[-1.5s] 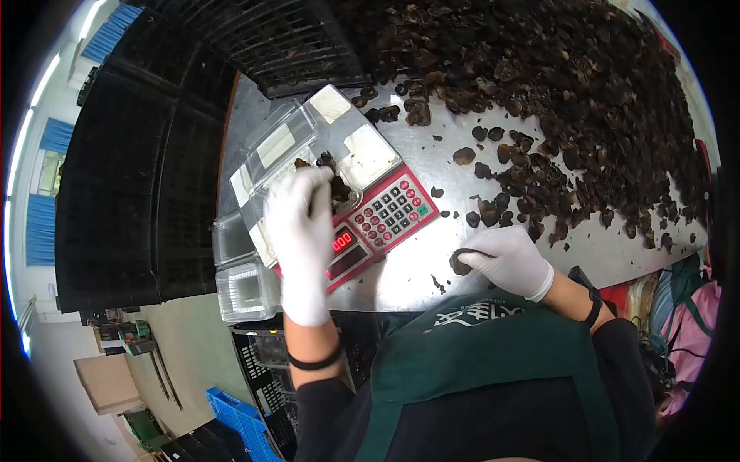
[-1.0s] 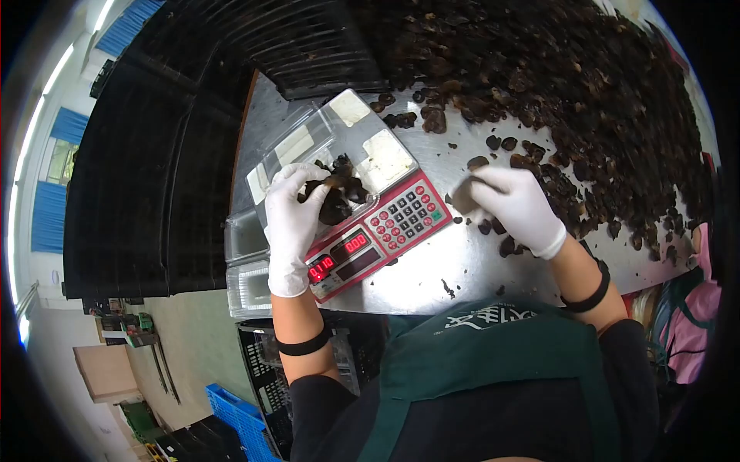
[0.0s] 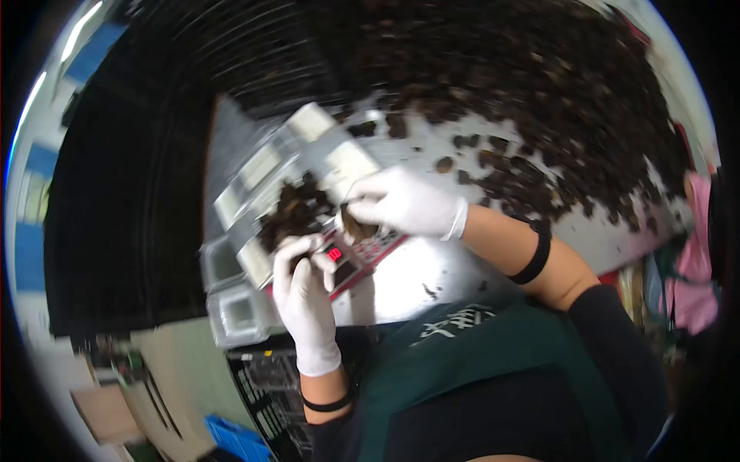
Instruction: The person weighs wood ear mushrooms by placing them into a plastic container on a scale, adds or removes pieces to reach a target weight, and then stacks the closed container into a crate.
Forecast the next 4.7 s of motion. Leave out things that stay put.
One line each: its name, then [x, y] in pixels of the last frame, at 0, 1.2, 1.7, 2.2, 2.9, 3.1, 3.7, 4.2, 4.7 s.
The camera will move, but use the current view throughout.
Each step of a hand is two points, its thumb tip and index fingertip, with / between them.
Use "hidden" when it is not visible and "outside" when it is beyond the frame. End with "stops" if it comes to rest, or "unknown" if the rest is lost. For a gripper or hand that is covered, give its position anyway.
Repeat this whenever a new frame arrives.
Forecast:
handful of wood ear mushrooms: hidden hidden hidden [461, 203] [510, 183] [496, 184] hidden hidden [458, 158]
brown wood ear mushroom piece: hidden hidden hidden hidden [524, 204] [541, 192] [538, 177] hidden hidden
left hand: [309, 262]/[313, 241] [511, 241]/[520, 221] [534, 205]/[542, 195] [451, 184]/[460, 184] [499, 187]/[512, 171] [488, 186]/[493, 177] [486, 178]/[492, 163] [495, 160]/[492, 157] [472, 153]/[468, 150]
right hand: [355, 210]/[348, 214] [547, 220]/[549, 208] [572, 233]/[577, 216] [526, 232]/[523, 223] [531, 203]/[529, 194] [548, 196]/[543, 187] [539, 181]/[531, 167] [562, 153]/[555, 146] [549, 149]/[547, 145]

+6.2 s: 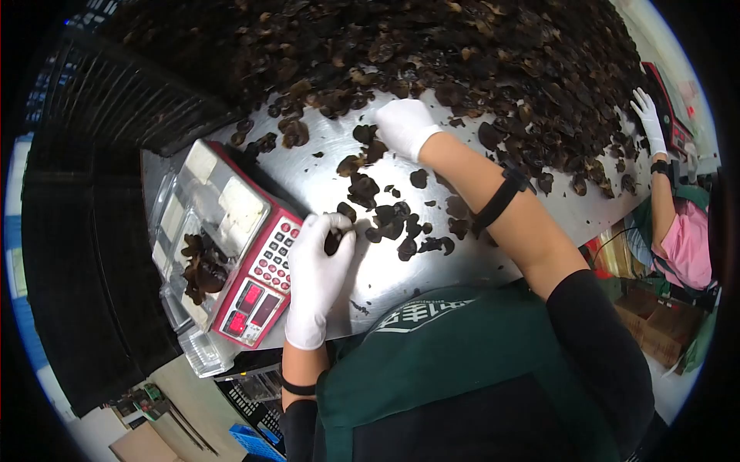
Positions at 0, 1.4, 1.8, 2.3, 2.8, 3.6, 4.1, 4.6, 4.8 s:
handful of wood ear mushrooms: hidden hidden [529, 165] [547, 205] hidden hidden [552, 141] [552, 122] [599, 167]
handful of wood ear mushrooms: hidden hidden hidden [441, 163] [478, 197] [490, 140] [467, 136] [477, 147] [510, 139]
left hand: [349, 234]/[344, 227] [408, 191]/[415, 171] [416, 169]/[410, 150] [444, 159]/[443, 156] [484, 200]/[482, 193] [483, 144]/[484, 133] [458, 130]/[460, 113] [481, 129]/[487, 134] [517, 142]/[523, 135]
right hand: [386, 128]/[383, 125] [486, 152]/[480, 146] [534, 150]/[521, 152] [548, 198]/[548, 197] [537, 215]/[538, 206] [532, 157]/[539, 149] [548, 144]/[543, 125] [554, 110]/[545, 113] [602, 147]/[590, 154]

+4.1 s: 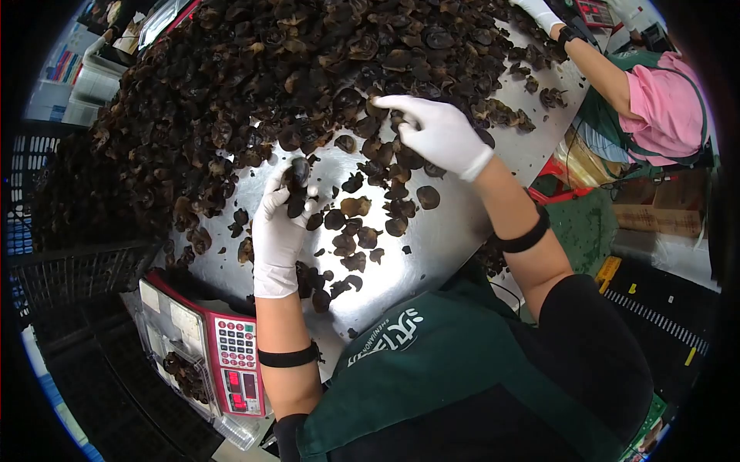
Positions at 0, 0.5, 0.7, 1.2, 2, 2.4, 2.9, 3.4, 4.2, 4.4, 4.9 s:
handful of wood ear mushrooms: [407, 122] [390, 105] [474, 120] [465, 155] [451, 170] [450, 196] [179, 359] hidden hidden hidden hidden
handful of wood ear mushrooms: [297, 188] [313, 192] [349, 158] [381, 149] [428, 137] [353, 182] [169, 412] [178, 395] hidden hidden hidden
few dark wood ear mushrooms: hidden hidden hidden hidden hidden hidden hidden hidden [252, 241] [289, 216] [288, 285]
left hand: [287, 189]/[291, 163] [314, 169]/[326, 166] [362, 153]/[367, 140] [401, 164]/[399, 160] [419, 144]/[420, 133] [342, 188]/[354, 170] [181, 410]/[174, 406] [192, 410]/[155, 396] [225, 349]/[208, 340] [264, 297]/[256, 286] [247, 324]/[243, 319]
right hand: [403, 129]/[388, 113] [382, 93]/[381, 99] [465, 95]/[456, 112] [455, 162]/[462, 140] [444, 170]/[444, 157] [436, 169]/[417, 178] [164, 363]/[163, 356] [152, 375]/[149, 365] [265, 246]/[245, 242] [282, 218]/[273, 220] [305, 292]/[301, 283]

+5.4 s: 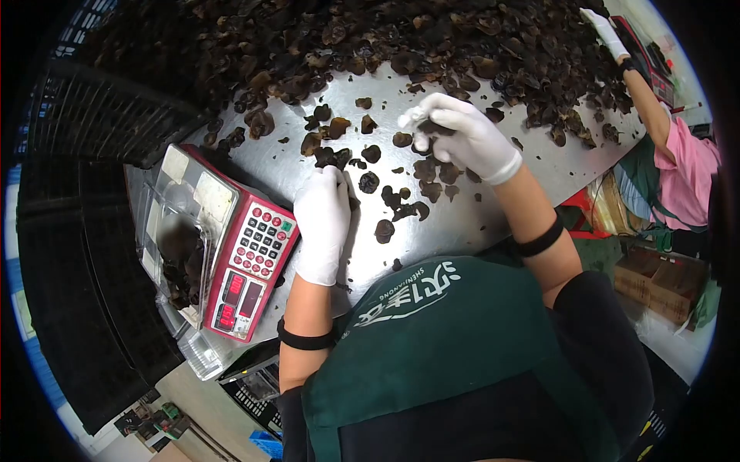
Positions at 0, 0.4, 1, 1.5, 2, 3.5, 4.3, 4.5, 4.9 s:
large brown wood ear mushroom: [259, 122] [259, 122] [259, 122] [259, 122] [259, 122] [259, 122] [259, 122] [240, 137] [187, 175]
few dark wood ear mushrooms: [295, 231] [296, 246] [298, 269] [280, 316] [144, 302] hidden hidden hidden hidden
few dark wood ear mushrooms: [432, 128] [372, 141] [346, 127] [328, 117] [151, 247] hidden hidden hidden hidden
left hand: [343, 182]/[337, 180] [333, 185]/[326, 185] [316, 256]/[317, 246] [291, 306]/[294, 298] [141, 292]/[139, 284] [173, 267]/[153, 241] [148, 302]/[126, 291] [148, 309]/[127, 296] [148, 318]/[134, 306]
right hand: [429, 121]/[416, 117] [369, 144]/[368, 137] [326, 115]/[332, 106] [326, 122]/[323, 105] [155, 261]/[148, 239] [395, 112]/[390, 100] [264, 127]/[247, 123] [247, 141]/[247, 135] [190, 183]/[195, 183]

